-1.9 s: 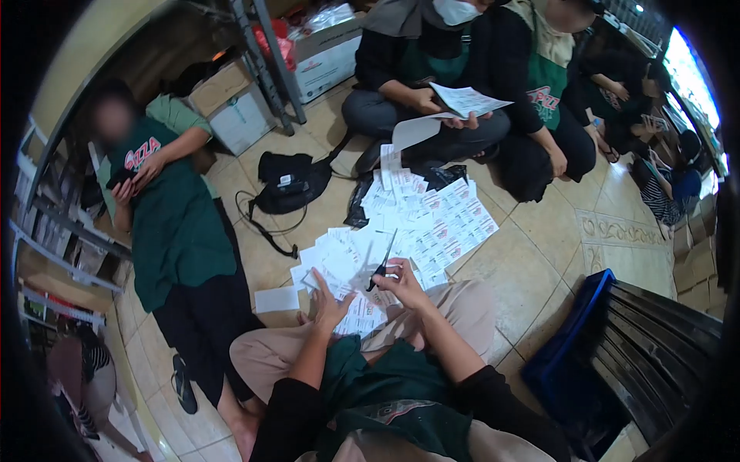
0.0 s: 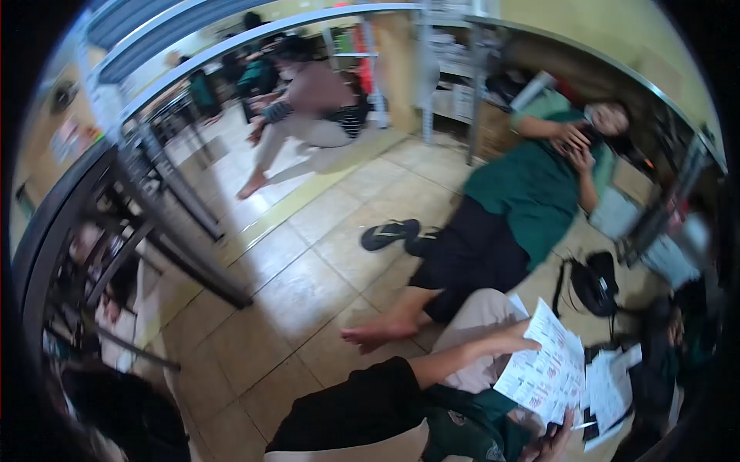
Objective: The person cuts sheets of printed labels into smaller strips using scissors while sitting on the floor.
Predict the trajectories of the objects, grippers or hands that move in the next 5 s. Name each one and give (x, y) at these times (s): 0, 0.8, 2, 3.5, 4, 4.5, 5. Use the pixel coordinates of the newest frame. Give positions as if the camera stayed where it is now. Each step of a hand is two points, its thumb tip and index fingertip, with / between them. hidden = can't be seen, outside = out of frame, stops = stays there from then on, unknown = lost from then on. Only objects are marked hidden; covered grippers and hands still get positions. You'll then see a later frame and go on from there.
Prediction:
black-handled scissors: (567, 430) (590, 361) (549, 397) (556, 395) (556, 394) (552, 393) (550, 393)
printed pizza label sheet: (546, 365) (521, 300) (588, 327) (586, 332) (582, 332) stops
left hand: (536, 349)/(547, 325) (463, 296)/(463, 277) (568, 297)/(567, 292) (566, 304)/(565, 299) (564, 304)/(563, 299) (563, 302)/(560, 297) (561, 300)/(558, 295)
right hand: (555, 422)/(567, 409) (583, 341)/(584, 340) (530, 415)/(541, 390) (543, 413)/(549, 388) (542, 412)/(549, 387) (539, 409)/(547, 387) (538, 406)/(545, 386)

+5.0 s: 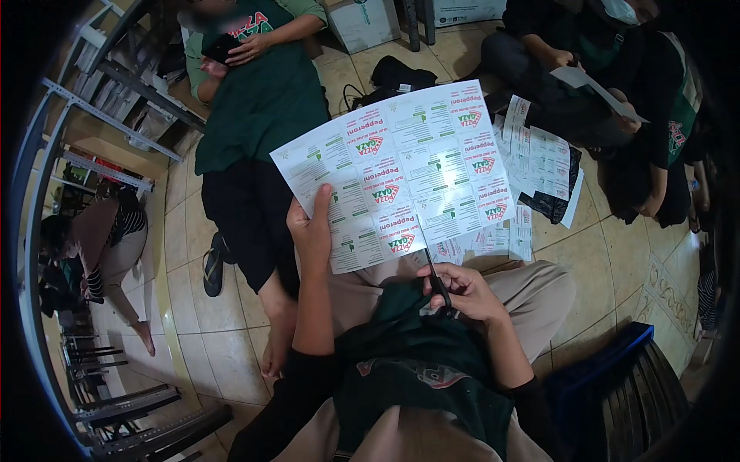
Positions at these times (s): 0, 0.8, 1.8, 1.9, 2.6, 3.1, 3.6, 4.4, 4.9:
black-handled scissors: (434, 275) (435, 278) (439, 280) (442, 283) (444, 283) (449, 273) (454, 269) (457, 265) (460, 261)
printed pizza label sheet: (393, 176) (404, 182) (408, 186) (415, 191) (418, 198) (424, 210) (419, 221) (414, 231) (408, 237)
left hand: (325, 187)/(324, 181) (333, 192)/(332, 186) (342, 196)/(342, 188) (347, 199)/(347, 191) (354, 202)/(353, 194) (366, 209)/(366, 201) (376, 218)/(376, 208) (382, 226)/(381, 216) (383, 228)/(382, 215)
right hand: (432, 304)/(421, 272) (427, 297)/(419, 266) (428, 292)/(431, 239) (429, 292)/(429, 244) (431, 289)/(428, 253) (436, 281)/(434, 246) (438, 278)/(438, 241) (442, 280)/(443, 244) (444, 276)/(445, 243)

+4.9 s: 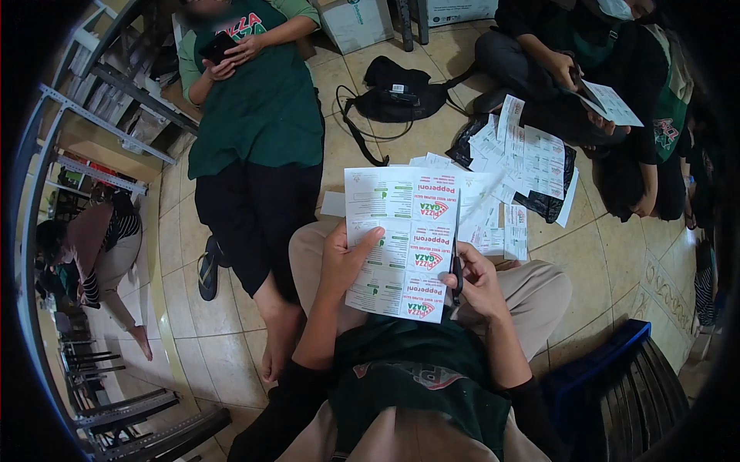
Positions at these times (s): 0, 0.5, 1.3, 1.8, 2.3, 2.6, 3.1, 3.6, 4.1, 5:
black-handled scissors: (457, 263) (456, 264) (463, 269) (461, 273) (461, 291) (462, 292) (471, 276) (426, 305) (437, 267) (492, 223)
printed pizza label sheet: (405, 240) (407, 246) (412, 254) (410, 265) (402, 283) (409, 287) (414, 299) (369, 341) (358, 297) (358, 297)
half sheet of pizza labels: hidden hidden hidden hidden hidden (496, 231) (445, 195) (358, 269) (373, 289) (425, 217)
right hand: (440, 279)/(442, 246) (442, 276)/(444, 244) (447, 272)/(447, 242) (448, 282)/(444, 251) (452, 303)/(441, 273) (455, 303)/(439, 274) (468, 310)/(452, 279) (419, 324)/(407, 298) (428, 295)/(426, 274) (475, 239)/(484, 213)

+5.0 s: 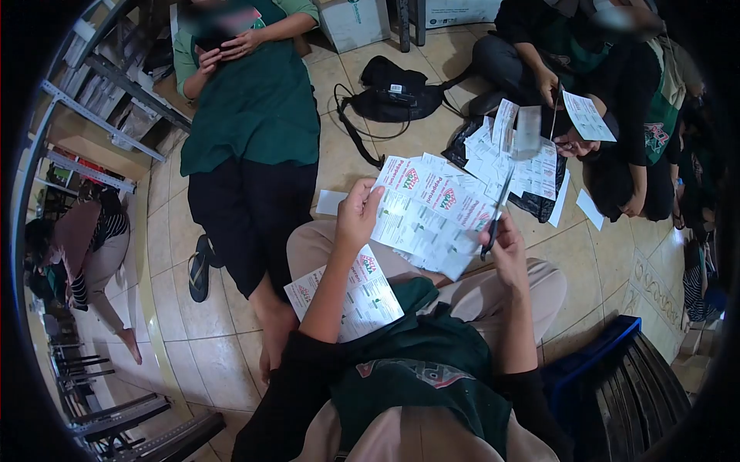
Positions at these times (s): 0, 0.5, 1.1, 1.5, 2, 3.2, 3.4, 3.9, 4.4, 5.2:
black-handled scissors: (494, 222) (502, 218) (439, 262) (440, 253) (440, 254) (439, 257) (439, 257) (444, 256) stops
half sheet of pizza labels: (428, 216) (423, 218) (404, 182) (413, 188) (413, 187) (410, 187) (410, 187) (420, 195) stops
left hand: (382, 190)/(384, 190) (372, 193)/(373, 188) (347, 184)/(347, 178) (356, 187)/(356, 181) (356, 187)/(356, 182) (354, 191)/(353, 184) (355, 191)/(354, 185) (366, 194)/(365, 188) stops
right hand: (478, 237)/(485, 212) (495, 237)/(490, 212) (433, 293)/(428, 263) (435, 283)/(427, 254) (436, 286)/(427, 255) (432, 280)/(428, 252) (432, 280)/(428, 252) (435, 272)/(433, 248) (436, 269)/(441, 246) (439, 264)/(447, 228)

